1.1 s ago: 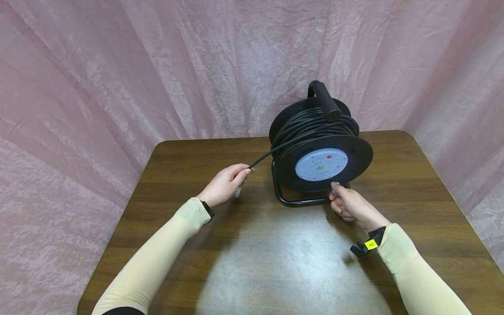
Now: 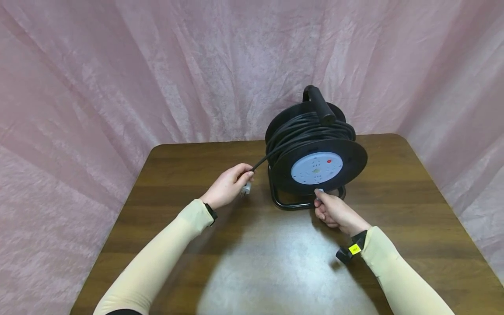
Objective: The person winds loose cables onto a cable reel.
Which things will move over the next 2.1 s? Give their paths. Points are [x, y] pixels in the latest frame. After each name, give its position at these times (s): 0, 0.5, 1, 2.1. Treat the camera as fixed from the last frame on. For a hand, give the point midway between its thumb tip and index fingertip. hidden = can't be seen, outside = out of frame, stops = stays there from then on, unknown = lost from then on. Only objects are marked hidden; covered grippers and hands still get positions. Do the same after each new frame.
black cable reel: [316, 154] [316, 155] [316, 156] [303, 155]
right hand: [313, 199] [305, 201] [297, 201] [271, 195]

